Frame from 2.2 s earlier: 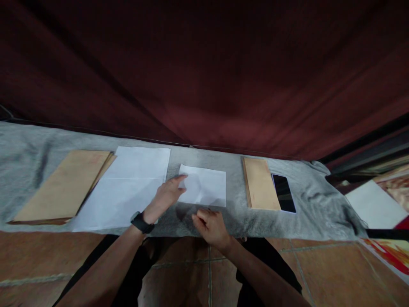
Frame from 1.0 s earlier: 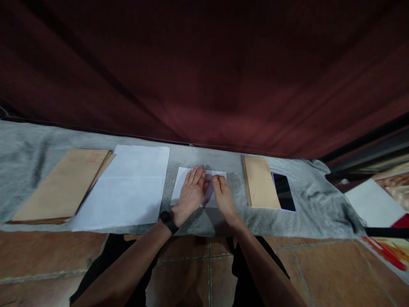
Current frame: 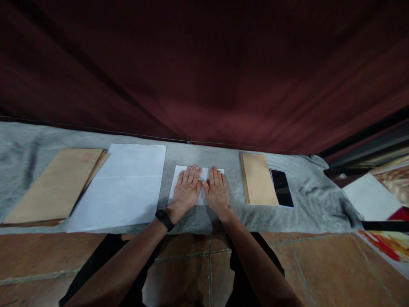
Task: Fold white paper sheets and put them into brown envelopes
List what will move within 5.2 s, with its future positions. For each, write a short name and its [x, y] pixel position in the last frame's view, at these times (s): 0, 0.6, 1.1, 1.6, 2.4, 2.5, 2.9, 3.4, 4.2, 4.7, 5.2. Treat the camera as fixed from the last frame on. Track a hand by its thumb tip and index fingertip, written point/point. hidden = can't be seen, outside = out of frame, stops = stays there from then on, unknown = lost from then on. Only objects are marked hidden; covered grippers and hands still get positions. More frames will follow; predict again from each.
left hand: [198, 183]/[200, 171] [191, 182]/[187, 168] [201, 187]/[203, 174] [201, 187]/[202, 175] [194, 185]/[192, 172] [193, 185]/[191, 172] [194, 185]/[193, 171] [198, 187]/[200, 174] [198, 187]/[197, 173] [196, 186]/[193, 171] [198, 190]/[201, 175]
right hand: [205, 183]/[211, 171] [213, 183]/[222, 171] [204, 187]/[206, 174] [207, 187]/[210, 174] [213, 185]/[221, 172] [214, 185]/[222, 172] [210, 185]/[213, 172] [204, 188]/[204, 175] [209, 187]/[212, 174] [215, 186]/[220, 173] [204, 189]/[206, 176]

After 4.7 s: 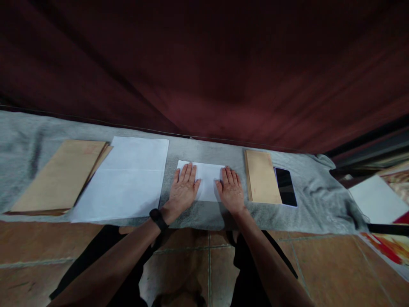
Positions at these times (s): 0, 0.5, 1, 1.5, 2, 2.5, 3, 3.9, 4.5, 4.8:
left hand: [198, 181]/[196, 167] [201, 185]/[203, 170] [193, 180]/[190, 167] [181, 176]/[183, 162] [182, 178]/[186, 163] [183, 180]/[187, 164] [183, 179]/[182, 167] [203, 186]/[200, 171] [202, 187]/[204, 172] [201, 187]/[203, 174]
right hand: [218, 182]/[223, 170] [206, 185]/[208, 172] [207, 185]/[211, 171] [210, 183]/[212, 171] [207, 182]/[207, 170] [204, 183]/[205, 172] [204, 184]/[205, 171] [212, 184]/[215, 171] [207, 187]/[205, 174] [206, 188]/[205, 175]

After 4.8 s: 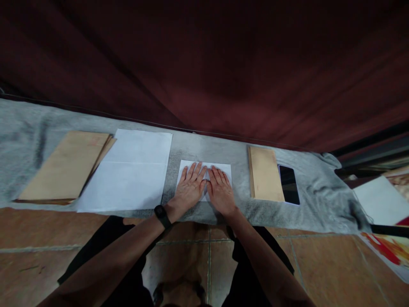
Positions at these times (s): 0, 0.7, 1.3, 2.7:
left hand: [204, 182]/[206, 169] [201, 179]/[198, 164] [207, 184]/[208, 170] [199, 180]/[198, 165]
right hand: [208, 183]/[208, 170] [218, 180]/[221, 167] [212, 183]/[213, 170] [220, 180]/[226, 167]

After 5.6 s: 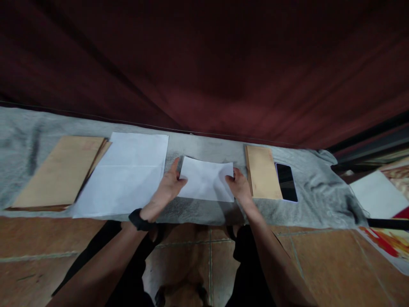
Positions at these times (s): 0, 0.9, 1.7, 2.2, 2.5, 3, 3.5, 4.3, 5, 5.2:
folded white paper sheet: [206, 180] [206, 181] [206, 181] [206, 181] [206, 182] [206, 182] [206, 181] [208, 182] [216, 172] [217, 173]
left hand: [187, 180]/[180, 160] [192, 176]/[189, 164] [210, 189]/[207, 172] [200, 188]/[195, 171] [200, 191]/[198, 175] [204, 202]/[207, 186] [195, 197]/[192, 180] [192, 189]/[190, 175] [198, 187]/[196, 173] [198, 188]/[198, 173]
right hand: [228, 177]/[227, 171] [205, 183]/[206, 170] [212, 184]/[214, 170] [222, 186]/[226, 174] [218, 192]/[221, 178] [210, 199]/[211, 184] [224, 194]/[229, 180] [229, 186]/[230, 186] [231, 184]/[233, 183] [226, 186]/[228, 184]

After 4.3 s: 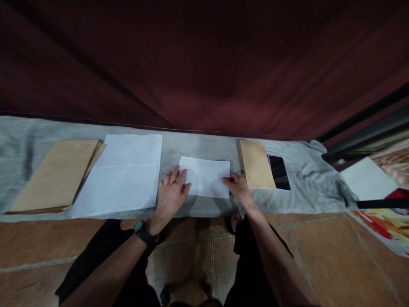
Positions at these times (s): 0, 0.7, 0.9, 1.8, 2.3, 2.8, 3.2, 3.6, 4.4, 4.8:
folded white paper sheet: [204, 177] [210, 167] [211, 167] [207, 179] [207, 180] [207, 174] [206, 171] [207, 169] [206, 172] [206, 173]
left hand: [188, 184]/[186, 171] [193, 182]/[191, 169] [194, 182]/[193, 168] [187, 199]/[206, 195] [190, 200]/[204, 201] [193, 193]/[199, 191] [191, 179]/[192, 181] [192, 174]/[192, 177] [190, 175]/[188, 165] [190, 176]/[189, 167]
right hand: [224, 180]/[225, 180] [225, 176]/[227, 176] [221, 179]/[222, 177] [232, 171]/[220, 177] [204, 184]/[199, 175] [224, 175]/[214, 169] [227, 184]/[218, 179] [224, 176]/[225, 182] [223, 177]/[223, 177] [224, 177]/[224, 171]

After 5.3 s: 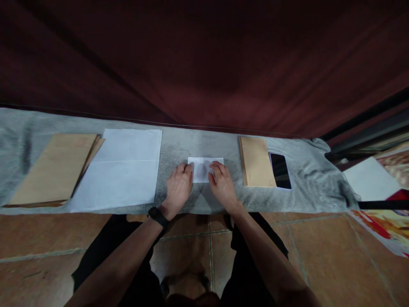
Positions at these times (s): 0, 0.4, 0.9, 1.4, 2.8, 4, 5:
left hand: [191, 173]/[192, 167] [195, 177]/[202, 165] [198, 177]/[198, 163] [200, 175]/[194, 162] [204, 175]/[200, 161] [200, 179]/[198, 164] [206, 177]/[209, 162]
right hand: [212, 174]/[207, 165] [205, 172]/[199, 162] [203, 174]/[205, 161] [209, 174]/[215, 161] [222, 173]/[226, 162] [214, 179]/[217, 165] [204, 173]/[205, 161]

